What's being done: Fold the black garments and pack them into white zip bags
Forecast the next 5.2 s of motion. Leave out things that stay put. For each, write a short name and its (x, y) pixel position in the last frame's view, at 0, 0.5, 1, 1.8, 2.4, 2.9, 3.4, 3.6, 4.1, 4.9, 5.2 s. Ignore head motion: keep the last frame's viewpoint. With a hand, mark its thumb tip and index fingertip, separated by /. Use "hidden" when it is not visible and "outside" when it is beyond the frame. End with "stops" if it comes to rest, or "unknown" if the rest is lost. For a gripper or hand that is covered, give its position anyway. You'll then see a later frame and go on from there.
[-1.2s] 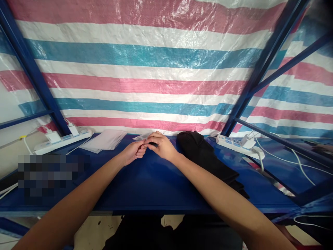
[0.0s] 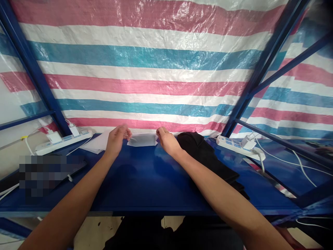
white translucent zip bag: (143, 139) (131, 131) (109, 133) (73, 137) stops
folded black garment: (143, 140) (130, 133) (109, 136) (75, 140) stops
black garment with orange logo: (204, 157) (204, 157) (204, 157) (204, 157) (198, 162) (196, 159) (188, 168) (183, 174) (164, 161) (155, 158) (156, 160)
right hand: (161, 136)/(157, 135) (156, 136)/(154, 133) (154, 138)/(153, 135) (156, 141)/(157, 140) (186, 137)/(196, 134) (191, 132)/(191, 128) unknown

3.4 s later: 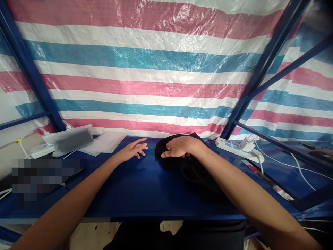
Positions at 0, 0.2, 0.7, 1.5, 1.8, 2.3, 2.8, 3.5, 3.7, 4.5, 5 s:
black garment with orange logo: (188, 172) (184, 178) (164, 163) (155, 161) (156, 162) (159, 182) (156, 186) (153, 179) (152, 179) (148, 177) (144, 172)
left hand: (146, 143)/(148, 139) (157, 153)/(162, 150) (147, 150)/(144, 149) (148, 152)/(150, 147) (149, 159)/(151, 151) (152, 183)/(158, 165) (147, 175)/(146, 156) (138, 153)/(138, 149) (138, 148)/(136, 148) (139, 150)/(138, 145) (133, 146)/(133, 141)

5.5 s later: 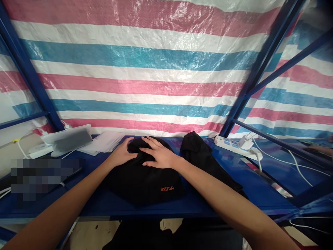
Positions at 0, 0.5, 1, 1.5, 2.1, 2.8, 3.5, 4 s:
black garment with orange logo: (143, 173) (146, 174) (144, 174) (143, 173) (141, 173) (139, 172) (139, 174) (134, 163)
left hand: (139, 154)/(135, 139) (136, 152)/(133, 137) (135, 151)/(133, 138) (133, 150)/(132, 137) (128, 151)/(132, 139) (133, 155)/(132, 153) (142, 153)/(139, 141) (169, 179)/(170, 167)
right hand: (144, 164)/(140, 149) (151, 157)/(148, 159) (152, 153)/(142, 146) (150, 149)/(145, 142) (155, 152)/(148, 152) (156, 155)/(154, 154) (149, 155)/(153, 141) (159, 146)/(165, 139)

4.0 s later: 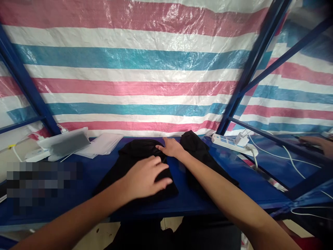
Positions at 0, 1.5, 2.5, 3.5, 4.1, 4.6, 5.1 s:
black garment with orange logo: (132, 164) (138, 173) (138, 178) (136, 157) (138, 147) stops
left hand: (167, 178)/(168, 166) (132, 180)/(137, 168) (144, 217)/(158, 192) (137, 150)/(137, 145) (135, 139)/(134, 133) (134, 144)/(131, 130) (135, 142)/(125, 131)
right hand: (157, 146)/(163, 139) (124, 148)/(132, 141) (129, 144)/(136, 138) (138, 118)/(138, 132) (144, 142)/(144, 142) (145, 141)/(144, 139) (147, 141)/(147, 141)

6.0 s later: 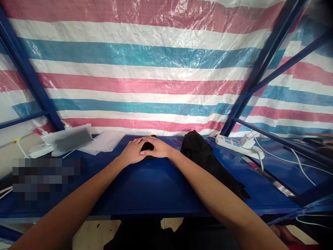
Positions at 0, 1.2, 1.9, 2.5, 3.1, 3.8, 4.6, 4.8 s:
black garment with orange logo: (147, 147) (143, 139) (140, 135) (153, 133) (155, 134) (139, 132) (134, 138) (134, 137)
white translucent zip bag: (108, 140) (108, 140) (108, 140) (108, 140) (115, 137) (137, 148) (139, 150) (138, 151)
left hand: (149, 151)/(150, 141) (144, 147)/(140, 140) (143, 137)/(143, 137) (141, 140)/(142, 135) (116, 135)/(117, 138) (144, 151)/(144, 140) (140, 147)/(140, 134) (139, 145)/(138, 133)
right hand: (142, 154)/(140, 139) (147, 144)/(148, 132) (145, 135)/(145, 128) (151, 135)/(155, 126) (152, 138)/(157, 126) (142, 146)/(134, 139) (140, 155)/(131, 145) (140, 153)/(135, 147)

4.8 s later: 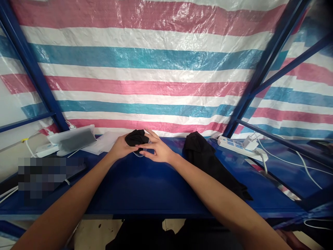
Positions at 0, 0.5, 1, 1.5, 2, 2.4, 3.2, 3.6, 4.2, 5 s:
black garment with orange logo: (136, 138) (133, 137) (138, 140) (140, 144) (141, 146) (142, 140) (144, 139) (144, 139) (142, 143) (149, 138)
white translucent zip bag: (140, 151) (144, 143) (145, 142) (144, 145) (144, 144) (147, 140) (149, 141) (144, 138) (147, 144) (149, 138)
left hand: (141, 146)/(140, 134) (137, 143)/(137, 135) (139, 145)/(140, 141) (138, 148)/(143, 145) (139, 146)/(144, 142) (144, 144)/(146, 139) (148, 142)/(148, 137) (132, 131)/(132, 132) (150, 143)/(151, 138) (132, 133)/(133, 134)
right hand: (142, 153)/(137, 148) (150, 138)/(148, 139) (149, 138)/(147, 139) (149, 138)/(146, 139) (150, 139)/(147, 140) (153, 135)/(152, 136) (157, 132)/(156, 134) (158, 130)/(159, 134) (151, 140)/(149, 141) (163, 128)/(164, 131)

